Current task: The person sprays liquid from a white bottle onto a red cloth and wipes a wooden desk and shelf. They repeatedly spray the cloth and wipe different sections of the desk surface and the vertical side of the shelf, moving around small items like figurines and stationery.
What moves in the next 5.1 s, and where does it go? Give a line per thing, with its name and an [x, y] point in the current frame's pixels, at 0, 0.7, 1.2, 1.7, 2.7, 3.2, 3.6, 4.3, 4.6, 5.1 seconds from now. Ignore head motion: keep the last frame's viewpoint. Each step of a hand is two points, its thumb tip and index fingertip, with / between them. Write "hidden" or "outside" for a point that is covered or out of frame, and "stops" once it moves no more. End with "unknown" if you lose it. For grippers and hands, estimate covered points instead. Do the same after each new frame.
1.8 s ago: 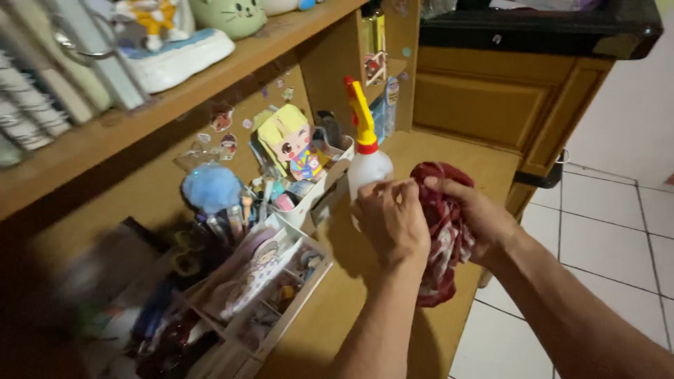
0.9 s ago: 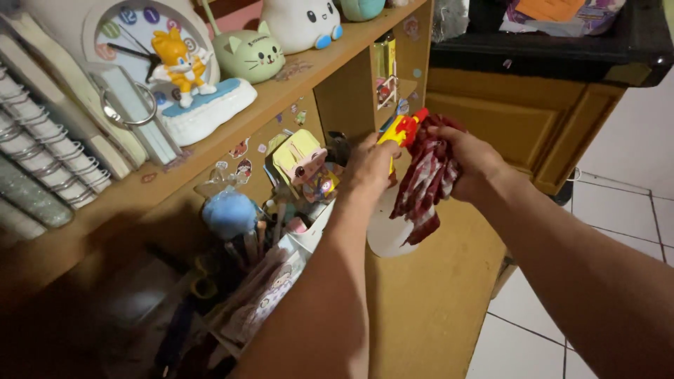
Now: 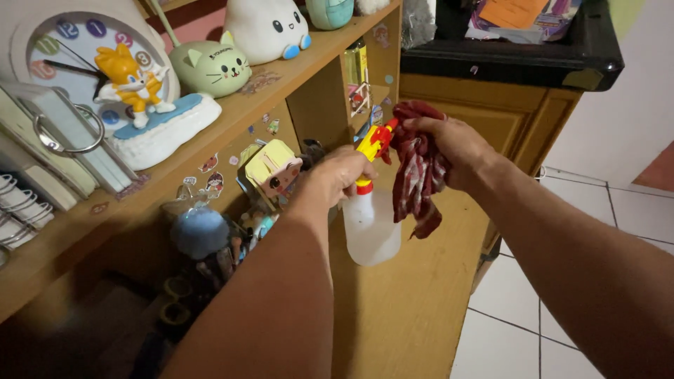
white spray bottle with yellow and red trigger: [369, 204] [369, 203] [359, 222] stops
red and white cloth: [417, 168] [415, 169] [379, 140] [277, 124] [279, 121] [290, 114] [289, 123] [295, 120] [303, 122] [305, 123]
left hand: [374, 172]/[369, 165] [376, 170]/[368, 164] [307, 137]/[299, 124] [216, 112]/[258, 105] [229, 100]/[278, 102] [240, 98]/[278, 100] [238, 97]/[272, 95] [242, 94]/[272, 87] [247, 95]/[273, 96] [246, 92]/[274, 93]
right hand: [409, 124]/[399, 113] [406, 122]/[399, 126] [387, 76]/[391, 57] [262, 117]/[265, 113] [267, 128]/[279, 103] [282, 121]/[292, 96] [286, 109]/[293, 88] [297, 99]/[308, 80] [306, 86]/[317, 77] [310, 90]/[319, 72]

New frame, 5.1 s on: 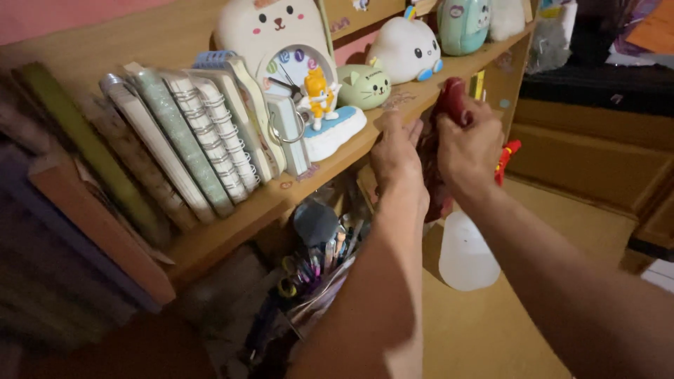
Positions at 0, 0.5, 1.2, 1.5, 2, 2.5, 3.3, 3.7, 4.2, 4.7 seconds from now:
red and white cloth: [433, 142] [419, 131] [392, 177] [413, 182] [410, 198] [381, 190] [371, 190] [373, 197] [357, 203] [359, 196]
left hand: [390, 112]/[406, 114] [385, 113]/[400, 122] [352, 142]/[371, 131] [362, 153]/[373, 136] [358, 155]/[370, 145] [335, 166]/[357, 148] [329, 166]/[349, 155] [322, 177]/[341, 156] [319, 185]/[340, 163] [313, 186]/[336, 167]
right hand: [444, 115]/[454, 101] [419, 140]/[424, 114] [395, 169]/[399, 148] [427, 129]/[408, 125] [412, 149]/[399, 144] [383, 173]/[395, 152] [374, 203]/[373, 164] [379, 212]/[375, 170] [365, 218]/[359, 179] [369, 209]/[360, 168]

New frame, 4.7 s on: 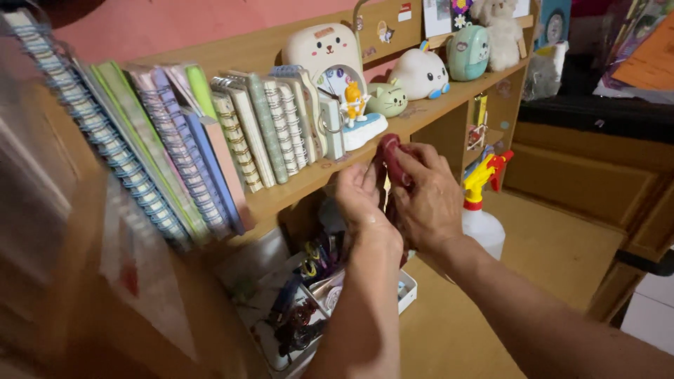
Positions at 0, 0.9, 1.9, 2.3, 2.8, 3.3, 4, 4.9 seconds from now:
red and white cloth: [392, 171] [386, 176] [356, 191] [358, 198] [353, 207] [347, 215] [317, 221] [395, 173]
left hand: [351, 167]/[369, 155] [346, 176]/[362, 165] [326, 188]/[348, 171] [320, 191]/[346, 171] [314, 200]/[338, 178] [300, 211]/[325, 183] [286, 221]/[306, 195] [348, 178]/[366, 163]
right hand: [399, 182]/[393, 149] [390, 191]/[388, 155] [365, 213]/[355, 178] [366, 212]/[355, 183] [361, 223]/[349, 192] [355, 225]/[339, 189] [323, 243]/[307, 211] [398, 191]/[397, 153]

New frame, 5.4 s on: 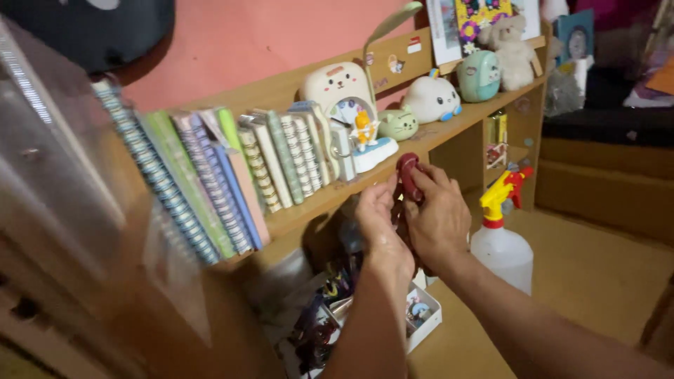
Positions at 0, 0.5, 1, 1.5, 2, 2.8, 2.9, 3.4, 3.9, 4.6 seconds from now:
red and white cloth: [408, 184] [425, 175] [436, 166] [443, 177] [444, 179] [459, 176] [455, 178] [443, 184] [432, 169] [401, 186]
left hand: [381, 185]/[400, 172] [401, 170]/[418, 164] [406, 162]/[418, 159] [405, 158]/[415, 163] [403, 154]/[424, 164] [411, 155]/[421, 156] [409, 157]/[418, 159] [406, 155]/[419, 160] [405, 154]/[414, 154] [380, 183]/[398, 178]
right hand: [407, 201]/[410, 169] [426, 175]/[435, 146] [433, 173]/[440, 153] [444, 157]/[450, 142] [450, 159]/[459, 140] [467, 144]/[474, 133] [463, 149]/[475, 140] [445, 162]/[452, 149] [426, 177]/[432, 155] [393, 199]/[399, 174]

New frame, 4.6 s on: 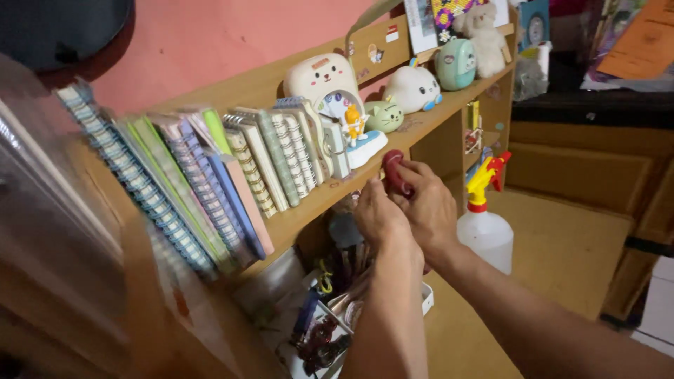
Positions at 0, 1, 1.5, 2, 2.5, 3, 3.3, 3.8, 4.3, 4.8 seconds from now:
red and white cloth: [396, 179] [392, 181] [400, 167] [398, 168] [424, 153] [416, 151] [417, 149] [420, 147] [464, 168] [475, 160]
left hand: [373, 178]/[390, 171] [364, 173]/[382, 166] [376, 175]/[377, 159] [367, 163]/[369, 153] [399, 154]/[413, 153] [390, 147]/[414, 142] [388, 145]/[410, 142] [393, 141]/[413, 138] [412, 129]/[429, 133] [422, 122]/[436, 135]
right hand: [389, 194]/[392, 166] [393, 200]/[391, 170] [401, 172]/[394, 147] [403, 178]/[391, 151] [418, 146]/[414, 127] [417, 151]/[406, 134] [419, 152]/[406, 133] [414, 153]/[407, 130] [434, 130]/[436, 112] [442, 123]/[445, 103]

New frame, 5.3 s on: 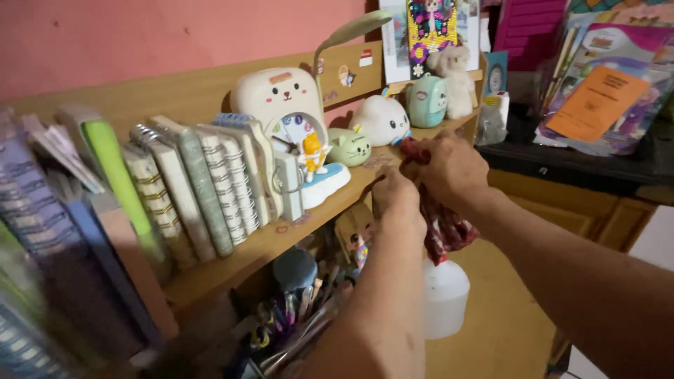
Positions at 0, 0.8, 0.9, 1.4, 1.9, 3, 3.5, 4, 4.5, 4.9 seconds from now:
red and white cloth: [440, 213] [448, 214] [443, 211] [456, 196] [465, 195] [461, 199] [418, 176] [387, 196] [346, 234] [341, 245]
left hand: [387, 164]/[398, 171] [385, 161]/[404, 156] [386, 160]/[405, 151] [393, 157]/[416, 157] [401, 157]/[425, 166] [387, 155]/[409, 161] [393, 161]/[405, 160] [375, 198]/[375, 177] [341, 226]/[340, 207] [319, 238]/[322, 214]
right hand: [405, 169]/[411, 147] [416, 166]/[414, 151] [420, 167]/[412, 151] [435, 145]/[426, 132] [449, 149]/[453, 137] [437, 148]/[446, 137] [406, 183]/[409, 157] [377, 214]/[381, 184] [337, 257]/[337, 219] [331, 264]/[335, 232]

